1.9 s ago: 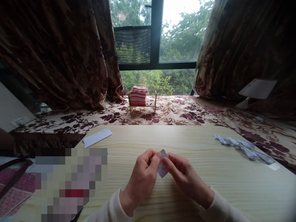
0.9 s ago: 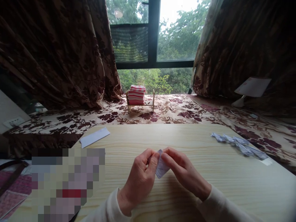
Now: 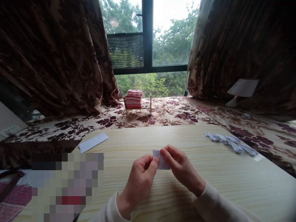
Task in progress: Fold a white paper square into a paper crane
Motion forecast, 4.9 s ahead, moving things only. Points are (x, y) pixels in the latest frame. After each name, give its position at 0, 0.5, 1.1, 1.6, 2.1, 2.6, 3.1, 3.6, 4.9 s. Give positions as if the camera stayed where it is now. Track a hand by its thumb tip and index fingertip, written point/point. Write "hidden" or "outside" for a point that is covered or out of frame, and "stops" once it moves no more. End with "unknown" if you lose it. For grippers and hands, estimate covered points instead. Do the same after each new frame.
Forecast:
small folded white paper square: (160, 160) (163, 158) (161, 161) (159, 159) (159, 161) (158, 159) (150, 151) (157, 160) (147, 158)
left hand: (159, 157)/(157, 170) (159, 161)/(157, 174) (163, 163)/(163, 177) (161, 160)/(160, 176) (161, 160)/(162, 174) (157, 158)/(155, 168) (151, 153)/(149, 161) (159, 159)/(160, 168) (149, 151)/(152, 154)
right hand: (160, 150)/(164, 161) (164, 148)/(167, 159) (159, 152)/(166, 165) (159, 151)/(161, 163) (159, 154)/(159, 165) (163, 148)/(162, 162) (162, 153)/(160, 147) (158, 154)/(158, 160) (154, 163)/(149, 155)

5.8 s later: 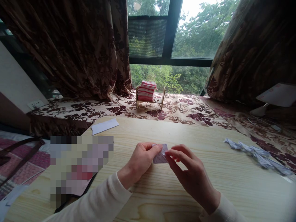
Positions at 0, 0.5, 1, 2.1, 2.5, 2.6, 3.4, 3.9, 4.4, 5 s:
left hand: (165, 145)/(166, 155) (167, 148)/(167, 159) (168, 150)/(170, 160) (168, 154)/(172, 155) (170, 155)/(173, 156) (169, 155)/(172, 158) (168, 160)/(166, 164) stops
right hand: (170, 157)/(165, 155) (170, 155)/(168, 157) (171, 154)/(170, 158) (172, 152)/(172, 153) (169, 152)/(170, 159) (171, 152)/(171, 160) (170, 153)/(169, 151) (172, 157)/(169, 158) (173, 156)/(168, 157) (173, 158)/(166, 158)

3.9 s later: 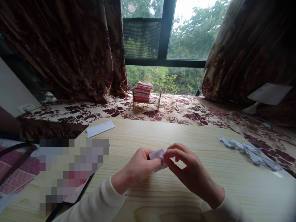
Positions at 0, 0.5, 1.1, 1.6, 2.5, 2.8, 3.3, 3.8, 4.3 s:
small folded white paper square: (158, 159) (158, 157) (158, 159) (158, 159) (159, 155) (160, 156) (158, 150) (164, 165) (163, 159)
left hand: (163, 163)/(159, 167) (163, 160)/(161, 165) (164, 162)/(160, 166) (166, 158)/(165, 165) (164, 155)/(161, 166) (168, 156)/(162, 169) (164, 148)/(165, 155) (171, 163)/(167, 169) (171, 157)/(170, 163)
right hand: (167, 158)/(164, 160) (169, 157)/(163, 158) (168, 159)/(161, 159) (169, 158)/(160, 159) (167, 153)/(165, 153) (166, 154)/(166, 161) (170, 146)/(167, 157) (166, 155)/(174, 168) (170, 148)/(171, 160)

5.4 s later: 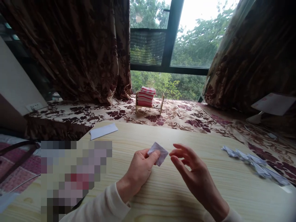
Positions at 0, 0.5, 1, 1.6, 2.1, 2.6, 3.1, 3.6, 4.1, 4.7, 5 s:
small folded white paper square: (158, 154) (160, 155) (160, 158) (160, 159) (161, 161) (162, 161) (163, 162) (162, 162) (162, 160) (161, 164) (162, 166)
left hand: (163, 152)/(164, 161) (164, 151)/(168, 154) (164, 153)/(167, 161) (164, 152)/(165, 161) (165, 154)/(169, 161) (165, 155)/(170, 161) (168, 158)/(171, 164) (168, 163)/(171, 167) (166, 161)/(164, 170) (165, 166)/(162, 171) (166, 171)/(163, 175)
right hand: (169, 159)/(169, 150) (167, 165)/(163, 154) (168, 164)/(161, 158) (171, 163)/(164, 159) (170, 163)/(166, 164) (170, 161)/(169, 165) (169, 160)/(170, 165) (169, 160)/(170, 165) (171, 157)/(171, 163) (168, 164)/(167, 165) (169, 164)/(168, 166)

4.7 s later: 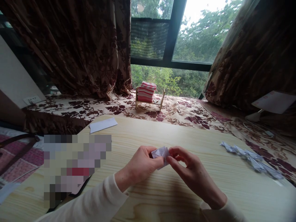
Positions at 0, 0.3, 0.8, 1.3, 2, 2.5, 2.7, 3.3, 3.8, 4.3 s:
left hand: (164, 159)/(161, 164) (165, 163)/(162, 167) (164, 162)/(161, 167) (165, 159)/(165, 164) (168, 152)/(165, 161) (165, 152)/(160, 163) (166, 153)/(161, 165) (164, 152)/(167, 156) (165, 151)/(166, 160) (170, 152)/(171, 162)
right hand: (167, 157)/(167, 158) (169, 157)/(167, 159) (172, 157)/(167, 159) (172, 158)/(166, 159) (171, 159)/(162, 157) (173, 152)/(167, 152) (169, 152)/(167, 159) (170, 155)/(168, 152) stops

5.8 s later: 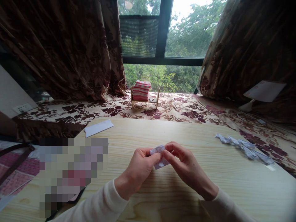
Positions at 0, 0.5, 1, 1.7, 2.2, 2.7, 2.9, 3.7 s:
small folded white paper square: (160, 157) (163, 162) (170, 160) (166, 165) (164, 165) (164, 158) (163, 159) (158, 149)
left hand: (167, 154)/(169, 160) (168, 160)/(167, 169) (170, 156)/(170, 169) (172, 161)/(174, 169) (169, 161)/(171, 169) (169, 156)/(171, 163) (169, 153)/(168, 161) (162, 148)/(163, 150)
right hand: (164, 149)/(163, 155) (165, 150)/(173, 163) (171, 147)/(177, 161) (164, 153)/(172, 166) (165, 147)/(172, 163) (169, 142)/(171, 158) (164, 147)/(167, 157) (163, 148)/(165, 158)

